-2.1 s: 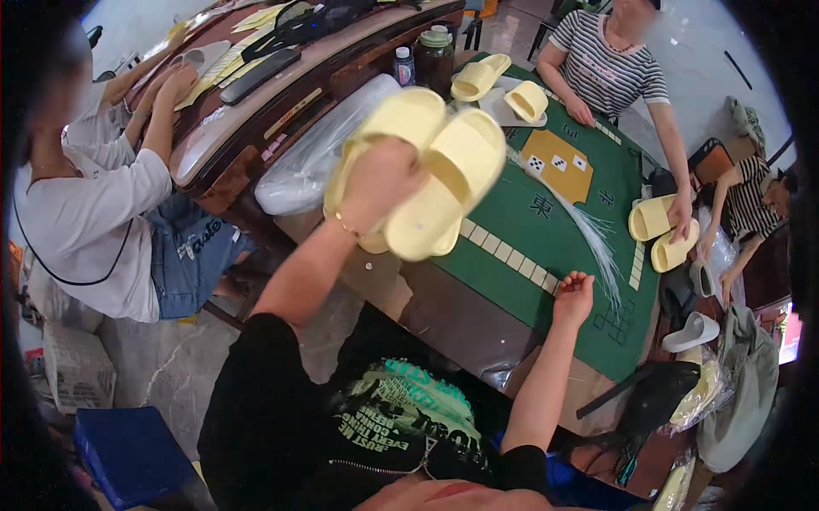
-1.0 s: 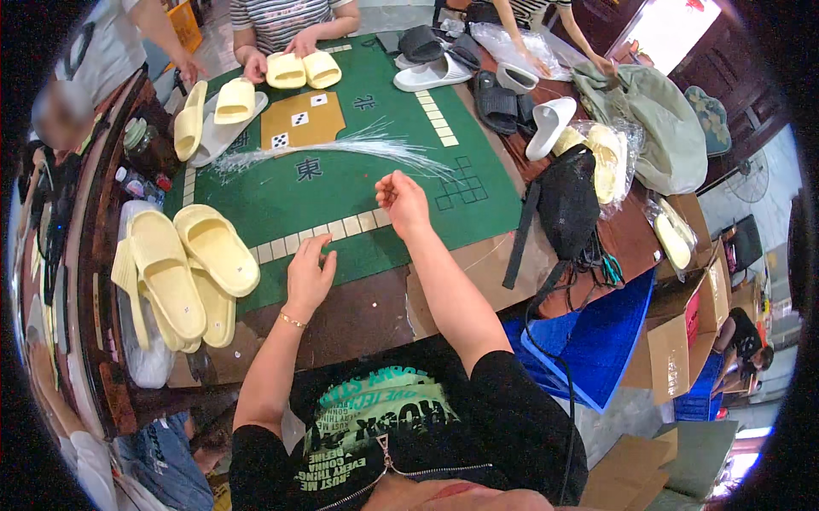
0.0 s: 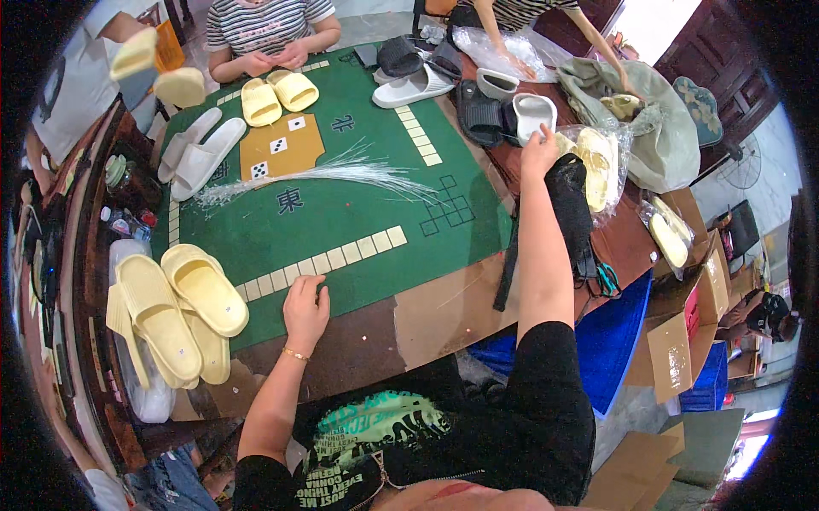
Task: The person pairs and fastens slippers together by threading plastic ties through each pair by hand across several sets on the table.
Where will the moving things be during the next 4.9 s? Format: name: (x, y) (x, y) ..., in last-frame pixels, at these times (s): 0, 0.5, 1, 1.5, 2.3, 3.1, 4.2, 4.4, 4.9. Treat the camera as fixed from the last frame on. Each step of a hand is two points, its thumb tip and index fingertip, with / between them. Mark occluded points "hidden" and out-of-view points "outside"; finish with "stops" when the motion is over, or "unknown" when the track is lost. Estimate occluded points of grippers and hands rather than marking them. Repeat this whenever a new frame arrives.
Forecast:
pair of light gray slippers: (525, 109) (473, 88) (347, 266) (338, 300) (335, 290) stops
left hand: (324, 290)/(322, 280) (334, 291)/(308, 263) (305, 297)/(268, 274) (297, 316)/(278, 292) (337, 316)/(329, 318) (327, 323)/(324, 316) (328, 323)/(326, 318) (325, 321)/(322, 316) (352, 329)/(350, 316)
right hand: (538, 135)/(544, 127) (571, 148)/(568, 134) (470, 263)/(463, 256) (409, 324)/(397, 313) (369, 292)/(360, 284) (357, 307)/(359, 302) (358, 313)/(354, 303) (359, 310)/(358, 303) (361, 319)/(361, 313)

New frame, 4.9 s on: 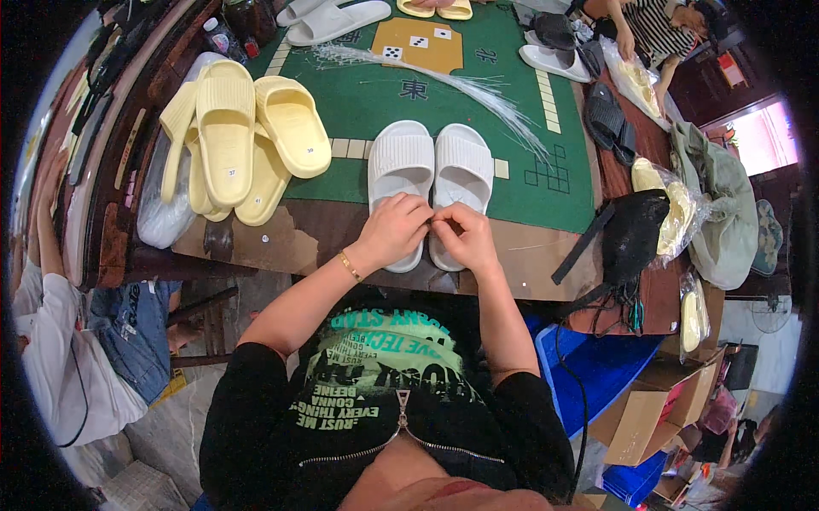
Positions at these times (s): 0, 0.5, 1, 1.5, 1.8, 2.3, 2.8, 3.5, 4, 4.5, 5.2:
thin clear plastic tie: (430, 218) (429, 207) (435, 199) (440, 201) stops
left hand: (424, 228)/(430, 214) (411, 214)/(410, 209) (416, 216)/(426, 191) (440, 216)/(445, 199) (435, 209)/(434, 201) stops
right hand: (439, 222)/(441, 217) (447, 210)/(447, 198) (444, 211)/(443, 203) (446, 213)/(444, 205) (451, 207)/(451, 200) (452, 208)/(454, 202) stops

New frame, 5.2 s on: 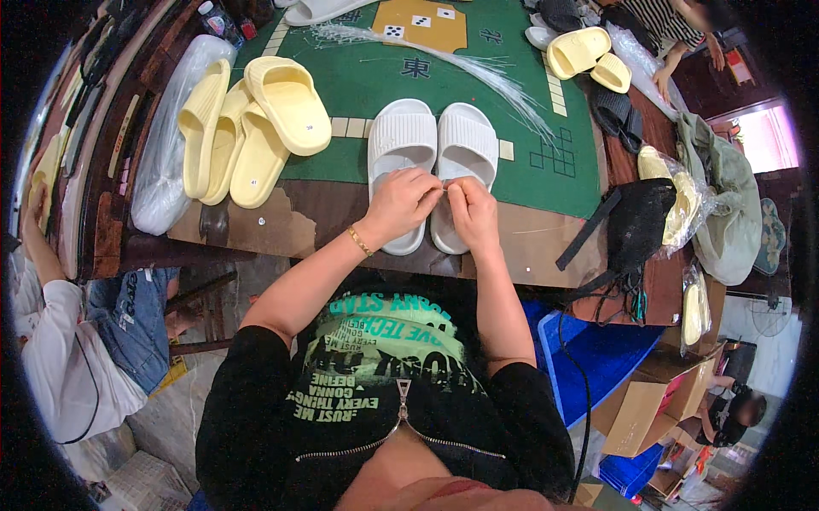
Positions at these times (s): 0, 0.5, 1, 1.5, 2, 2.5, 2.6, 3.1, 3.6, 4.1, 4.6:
pair of light gray slippers: (433, 167) (433, 168) (432, 173) (433, 177) (301, 110) (213, 105) (216, 105) (217, 121) stops
left hand: (439, 194)/(436, 188) (437, 183)/(428, 180) (448, 173)/(421, 173) (443, 167)/(427, 175) (294, 105)/(272, 123) (231, 119)/(204, 93) (231, 120)/(205, 93) (263, 177)/(252, 156) (311, 201)/(310, 189) (394, 162)/(399, 155) (410, 142)/(410, 140)
right hand: (454, 187)/(453, 189) (461, 184)/(460, 182) (501, 181)/(490, 182) (522, 182)/(512, 187) (524, 179)/(511, 183) (510, 178)/(498, 182) (509, 179)/(497, 182) (497, 177)/(486, 181) (486, 173)/(478, 177) (483, 174)/(473, 179) (575, 102)/(565, 102)

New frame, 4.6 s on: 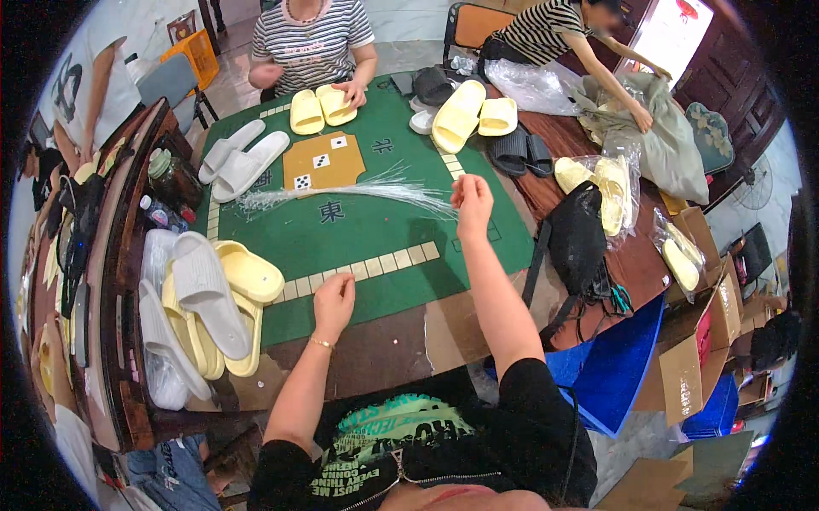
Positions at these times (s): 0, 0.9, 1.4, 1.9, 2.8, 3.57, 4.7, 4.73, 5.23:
pair of yellow slippers: (471, 116) (471, 119) (467, 132) (447, 144) (373, 265) (366, 291) (376, 309) stops
left hand: (350, 280)/(350, 277) (348, 291)/(348, 289) (348, 293)/(349, 289) (348, 289)/(349, 286) (305, 283)/(316, 275) (373, 330)/(341, 302) (356, 258)/(356, 251) stops
right hand: (468, 176)/(460, 179) (485, 111)/(501, 97) (480, 125)/(482, 109) (450, 146)/(447, 142) (416, 268)/(402, 250) (379, 241)/(383, 234) (372, 247)/(373, 244) stops

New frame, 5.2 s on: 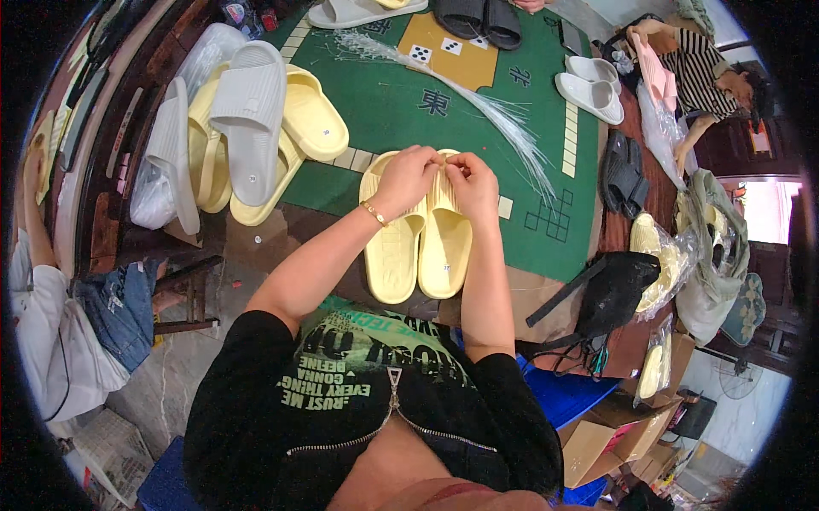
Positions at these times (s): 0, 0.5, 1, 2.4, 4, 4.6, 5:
right hand: (450, 168)/(451, 164) (460, 162)/(462, 165) (450, 167)/(454, 165) (453, 168)/(457, 166) (463, 164)/(464, 163) (468, 164)/(467, 164) (451, 169)/(454, 167)

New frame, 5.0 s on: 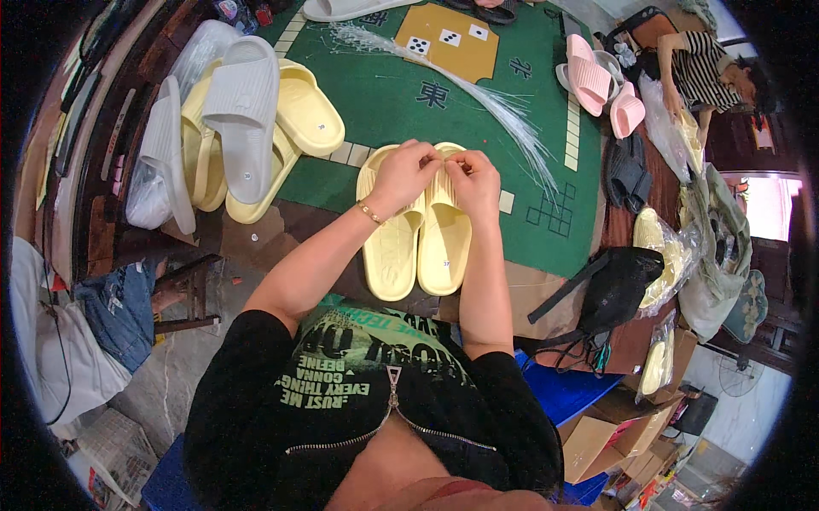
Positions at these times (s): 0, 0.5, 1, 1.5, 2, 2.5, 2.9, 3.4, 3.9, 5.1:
pair of yellow slippers: (416, 220) (423, 219) (419, 220) (420, 211) (408, 205) (215, 60) (199, 85) stops
pair of yellow slippers: (685, 138) (685, 138) (685, 138) (685, 138) (685, 138) (685, 138) (685, 138) (685, 138) (685, 138) (678, 121)
left hand: (437, 164)/(433, 162) (439, 166)/(437, 164) (416, 234)/(411, 232) (434, 219)/(414, 208) (422, 207)/(401, 210) (205, 75)/(191, 81) (198, 94)/(186, 87) (342, 119)/(345, 103) (399, 161)/(397, 158) (403, 159)/(401, 156)
right hand: (450, 163)/(453, 161) (509, 155)/(502, 153) (503, 155)/(497, 153) (505, 154)/(497, 152) (505, 152)/(497, 150) (498, 152)/(491, 151) (491, 154)/(482, 153) (478, 149)/(471, 148) (506, 149)/(495, 145) (658, 158)/(649, 149)

